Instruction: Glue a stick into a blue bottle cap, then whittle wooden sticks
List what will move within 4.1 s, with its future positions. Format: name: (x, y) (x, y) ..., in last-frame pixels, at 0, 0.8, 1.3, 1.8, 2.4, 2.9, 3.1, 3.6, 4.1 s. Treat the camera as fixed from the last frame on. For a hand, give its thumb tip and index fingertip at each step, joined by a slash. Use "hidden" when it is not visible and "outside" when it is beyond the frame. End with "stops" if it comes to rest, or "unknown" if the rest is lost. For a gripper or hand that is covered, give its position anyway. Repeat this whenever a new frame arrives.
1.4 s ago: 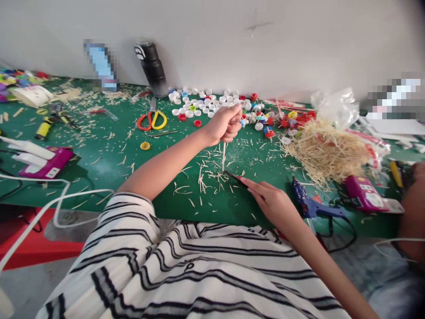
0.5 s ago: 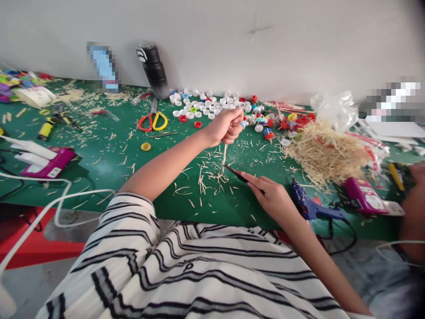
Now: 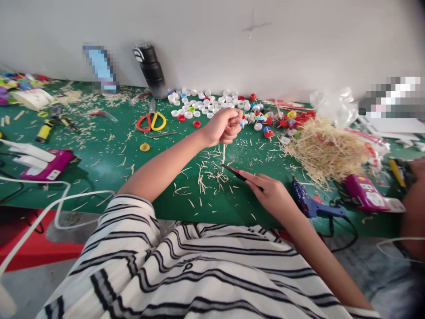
black craft knife: (239, 176) (237, 178) (237, 178) (238, 182) (242, 185) (236, 173) (232, 171) (232, 172) (239, 162)
left hand: (237, 117)/(228, 119) (237, 117)/(227, 119) (244, 117)/(233, 122) (248, 118)/(235, 125) (258, 109)/(242, 126) (251, 94)/(243, 125) (249, 95)/(239, 124) (253, 102)/(237, 126) (248, 93)/(233, 125)
right hand: (249, 182)/(239, 172) (249, 184)/(239, 174) (247, 184)/(237, 174) (252, 193)/(241, 180) (249, 192)/(241, 179) (245, 178)/(233, 166) (244, 177)/(231, 166) (244, 176)/(232, 166) (251, 170)/(240, 159)

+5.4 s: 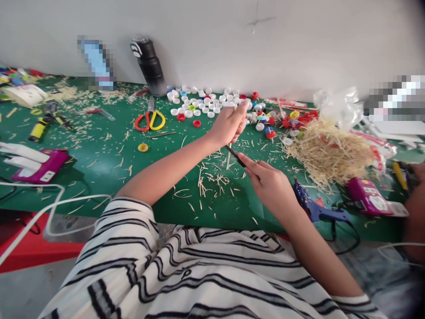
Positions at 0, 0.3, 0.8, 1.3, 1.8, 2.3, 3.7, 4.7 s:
black craft knife: (239, 160) (240, 163) (238, 162) (240, 164) (239, 164) (241, 167) (244, 175) (237, 164)
left hand: (252, 94)/(248, 124) (255, 93)/(245, 126) (259, 101)/(247, 133) (253, 102)/(249, 133) (264, 102)/(242, 133) (256, 99)/(244, 131) (247, 92)/(236, 125) (254, 100)/(242, 127)
right hand: (249, 170)/(239, 155) (250, 175)/(243, 159) (248, 170)/(239, 155) (249, 175)/(242, 159) (250, 174)/(240, 158) (250, 179)/(244, 162) (253, 191)/(245, 176) (247, 176)/(236, 162)

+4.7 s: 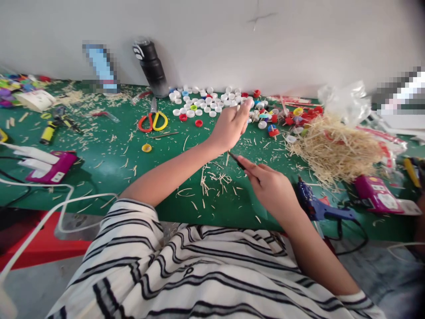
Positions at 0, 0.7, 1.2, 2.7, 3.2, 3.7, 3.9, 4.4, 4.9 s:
black craft knife: (238, 163) (236, 161) (239, 172) (237, 170) (240, 175) (237, 169) (238, 173) (237, 168) (243, 175)
left hand: (254, 98)/(242, 126) (245, 90)/(251, 120) (242, 91)/(247, 112) (242, 93)/(235, 112) (240, 94)/(231, 113) (245, 95)/(237, 115) (243, 94)/(235, 115) (247, 98)/(239, 115) (243, 96)/(238, 114)
right hand: (249, 175)/(238, 161) (248, 169)/(237, 155) (249, 180)/(240, 167) (247, 177)/(237, 165) (252, 183)/(240, 172) (246, 175)/(235, 163) (246, 179)/(236, 169) (246, 173)/(235, 163) (255, 182)/(243, 171)

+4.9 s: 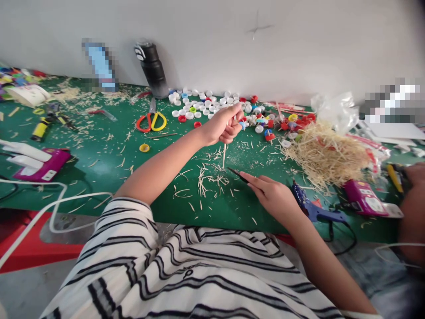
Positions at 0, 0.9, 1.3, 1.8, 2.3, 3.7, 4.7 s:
black craft knife: (241, 177) (235, 169) (237, 174) (231, 170) (244, 182) (237, 179) (235, 170)
left hand: (243, 101)/(237, 118) (238, 121)/(234, 119) (237, 121)/(232, 119) (252, 136)/(245, 134) (247, 134)/(241, 131) (246, 113)/(234, 129) (253, 113)/(249, 140)
right hand: (252, 185)/(241, 173) (243, 174)/(232, 164) (247, 181)/(236, 169) (240, 176)/(229, 165) (255, 191)/(244, 179) (246, 184)/(238, 174) (242, 176)/(234, 164)

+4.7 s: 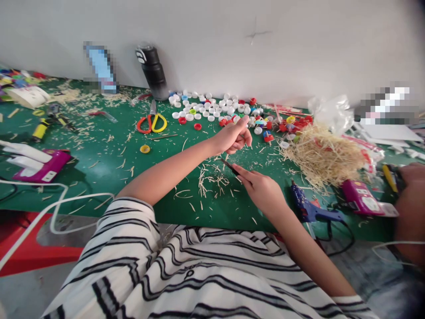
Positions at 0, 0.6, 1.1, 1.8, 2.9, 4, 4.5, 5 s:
left hand: (252, 114)/(248, 140) (243, 119)/(237, 127) (242, 121)/(233, 127) (240, 118)/(232, 126) (248, 115)/(235, 127) (245, 109)/(230, 126) (245, 106)/(235, 127) (243, 107)/(231, 127)

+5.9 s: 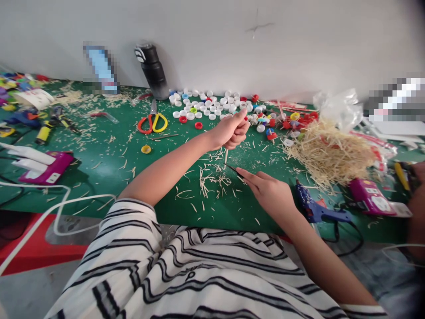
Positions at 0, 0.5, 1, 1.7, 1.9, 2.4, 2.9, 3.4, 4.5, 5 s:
right hand: (247, 180)/(240, 170) (242, 176)/(235, 164) (245, 180)/(238, 169) (251, 191)/(243, 178) (249, 185)/(242, 174) (242, 178)/(235, 167) (250, 186)/(242, 175) (241, 174)/(234, 163) (251, 184)/(243, 173) (249, 185)/(240, 174)

